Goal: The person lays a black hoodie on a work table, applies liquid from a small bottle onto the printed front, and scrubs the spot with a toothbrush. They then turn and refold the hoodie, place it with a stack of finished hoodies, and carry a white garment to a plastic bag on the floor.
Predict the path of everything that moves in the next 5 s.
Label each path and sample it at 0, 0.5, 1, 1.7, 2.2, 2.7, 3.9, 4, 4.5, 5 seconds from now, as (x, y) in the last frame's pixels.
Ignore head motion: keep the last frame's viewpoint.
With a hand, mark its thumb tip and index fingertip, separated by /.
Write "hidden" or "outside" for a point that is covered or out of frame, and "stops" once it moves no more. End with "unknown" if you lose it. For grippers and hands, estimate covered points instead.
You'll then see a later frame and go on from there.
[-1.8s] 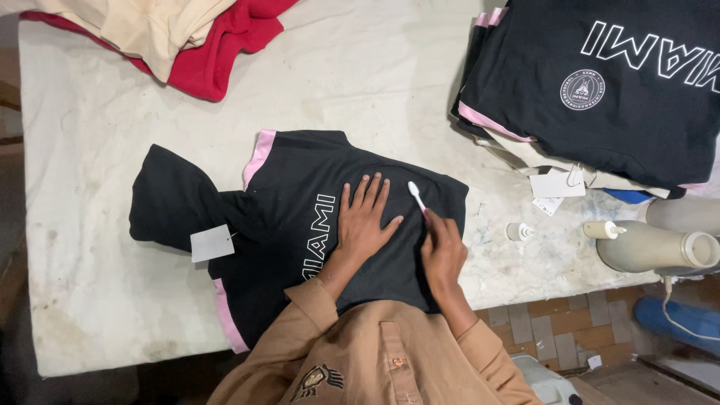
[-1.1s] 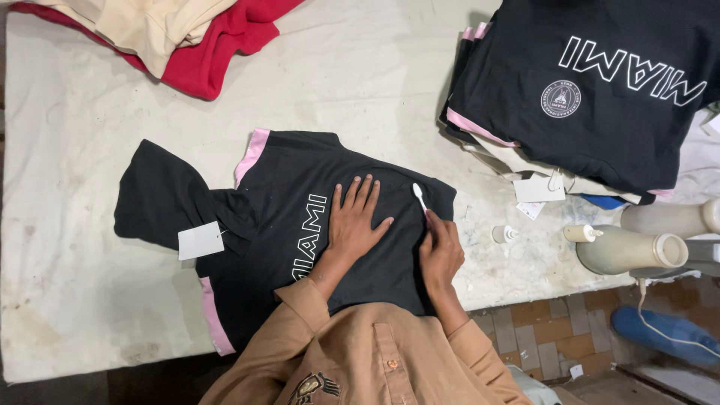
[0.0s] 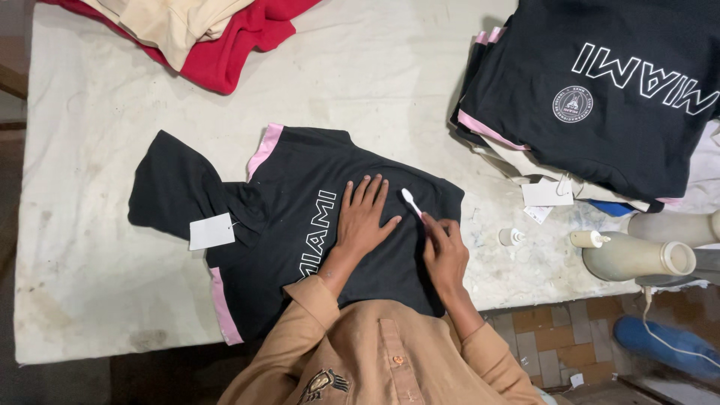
pink and white toothbrush: (417, 210) (419, 199) (411, 209) (411, 207) (422, 201) (412, 205) (417, 207) (425, 199) (410, 205) (461, 198)
left hand: (396, 218)/(382, 181) (398, 197)/(395, 171) (406, 214)/(398, 168) (407, 214)/(397, 164) (406, 212)/(399, 164) (406, 213)/(399, 163) (405, 214)/(398, 165) (405, 211)/(398, 163) (402, 214)/(397, 165) (381, 208)/(375, 202)
right hand: (438, 229)/(435, 211) (425, 212)/(424, 199) (424, 218)/(421, 204) (424, 214)/(422, 200) (425, 213)/(424, 201) (424, 215)/(422, 201) (433, 212)/(430, 199) (432, 212)/(430, 202) (423, 216)/(421, 207) (462, 215)/(460, 204)

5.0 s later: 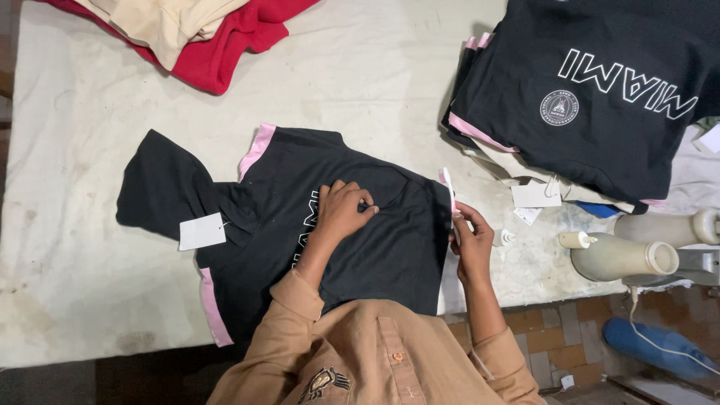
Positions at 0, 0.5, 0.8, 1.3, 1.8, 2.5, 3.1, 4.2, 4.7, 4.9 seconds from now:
black MIAMI hoodie with pink stripes: (317, 227) (317, 227) (308, 224) (310, 236) (303, 234) (295, 232) (295, 233) (299, 236) (312, 232) (314, 232)
pink and white toothbrush: (452, 199) (433, 208) (424, 203) (422, 203) (414, 208) (462, 289) (420, 202) (433, 216) (404, 214) (406, 206)
left hand: (373, 210)/(368, 203) (369, 201)/(362, 201) (367, 198)/(363, 198) (383, 290)/(391, 274) (242, 220)/(216, 204) (253, 257)/(218, 249) (302, 325)/(300, 319) (221, 312)/(195, 316) (231, 278)/(211, 272) (235, 281)/(216, 274)
right hand: (453, 216)/(451, 205) (433, 223)/(431, 213) (427, 216)/(427, 207) (431, 214)/(432, 206) (419, 215)/(421, 209) (464, 296)/(462, 285) (417, 214)/(413, 203) (436, 228)/(433, 218) (412, 225)/(410, 216) (418, 216)/(417, 207)

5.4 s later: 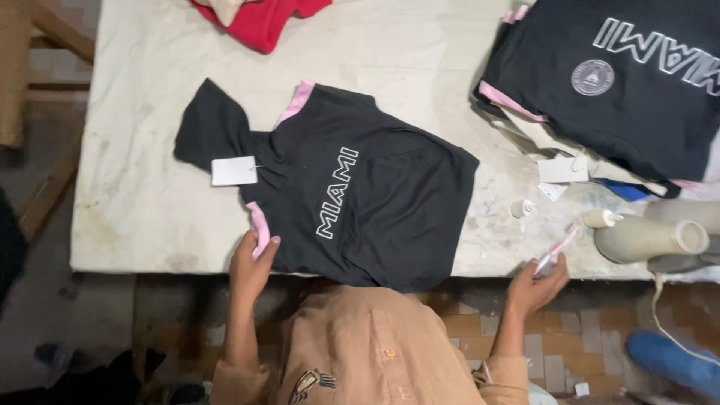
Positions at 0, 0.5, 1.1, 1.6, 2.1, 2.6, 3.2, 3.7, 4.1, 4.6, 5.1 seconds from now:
black MIAMI hoodie with pink stripes: (342, 194) (338, 196) (294, 227) (297, 244) (368, 123) (366, 120) (348, 203) (348, 210) (351, 202) (355, 197) (359, 195)
pink and white toothbrush: (555, 251) (554, 230) stops
left hand: (277, 237)/(266, 242) (267, 196)/(263, 170) (273, 204)/(277, 153) (115, 255)/(133, 206) (254, 113)/(233, 81) (300, 152)/(291, 145) (257, 272)/(243, 284) (278, 234)/(265, 225) (399, 160)/(407, 132) (348, 127)/(340, 101) (351, 133)/(353, 92)
right hand: (540, 264)/(562, 258) (327, 120)/(301, 76) (304, 133)/(297, 103) (468, 206)/(462, 212) (489, 136)/(497, 137) (418, 183)/(420, 204) (408, 298)/(417, 288) (411, 307)/(411, 304) (508, 269)/(512, 265) (489, 180)/(496, 157) (505, 158)/(520, 137)

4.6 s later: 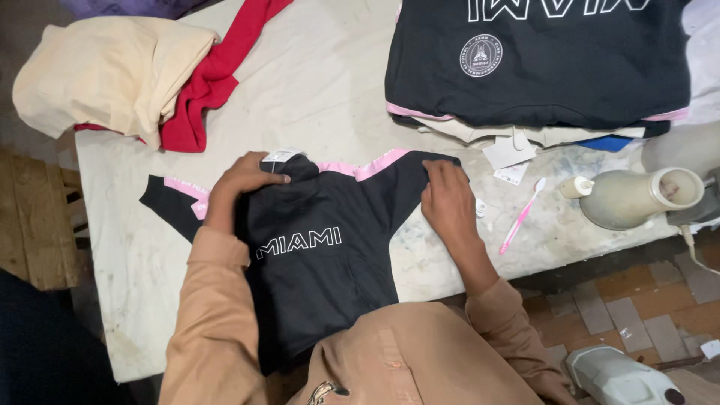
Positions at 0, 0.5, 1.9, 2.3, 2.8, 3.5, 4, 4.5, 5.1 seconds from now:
black MIAMI hoodie with pink stripes: (309, 250) (304, 252) (299, 252) (295, 251) (292, 251) (270, 261) (312, 251) (309, 248) (304, 249)
left hand: (289, 184)/(279, 161) (289, 191)/(270, 158) (451, 206)/(459, 195) (445, 214)/(435, 201) (223, 236)/(232, 213) (300, 223)/(329, 197) (302, 189)/(282, 169) (296, 188)/(267, 184) (279, 179)/(277, 177)
right hand: (432, 187)/(427, 164) (436, 162)/(436, 139) (530, 155)/(530, 139) (511, 148)/(516, 132) (258, 346)/(233, 349) (375, 211)/(354, 197) (433, 256)/(421, 245) (588, 296)/(589, 286) (589, 250)/(592, 240)

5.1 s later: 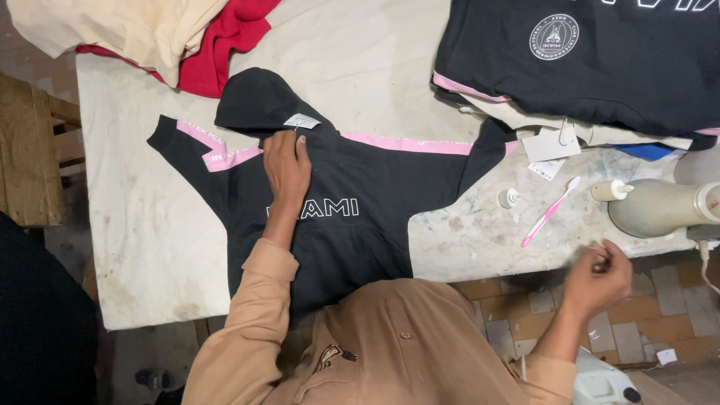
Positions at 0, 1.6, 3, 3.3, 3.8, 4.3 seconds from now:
black MIAMI hoodie with pink stripes: (317, 216) (325, 221) (326, 217) (328, 218) (338, 213) (326, 210)
left hand: (302, 139)/(299, 137) (349, 154)/(333, 129) (121, 206)/(127, 196) (120, 210)/(130, 199) (208, 254)/(209, 254) (257, 309)/(269, 300)

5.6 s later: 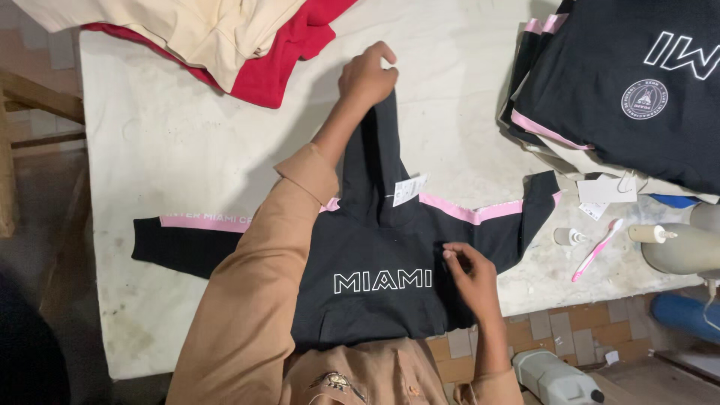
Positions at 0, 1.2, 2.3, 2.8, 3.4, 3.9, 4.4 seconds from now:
black MIAMI hoodie with pink stripes: (380, 270) (368, 270) outside outside (394, 249) (395, 239) (385, 238)
left hand: (391, 75)/(389, 62) (344, 298)/(334, 276) outside/(448, 382) outside (318, 281)/(305, 275) (324, 327)/(322, 316) (241, 283)/(201, 290)
right hand: (447, 252)/(447, 246) (402, 298)/(402, 275) outside outside (465, 262)/(473, 253) (457, 317)/(451, 305) (480, 286)/(532, 276)

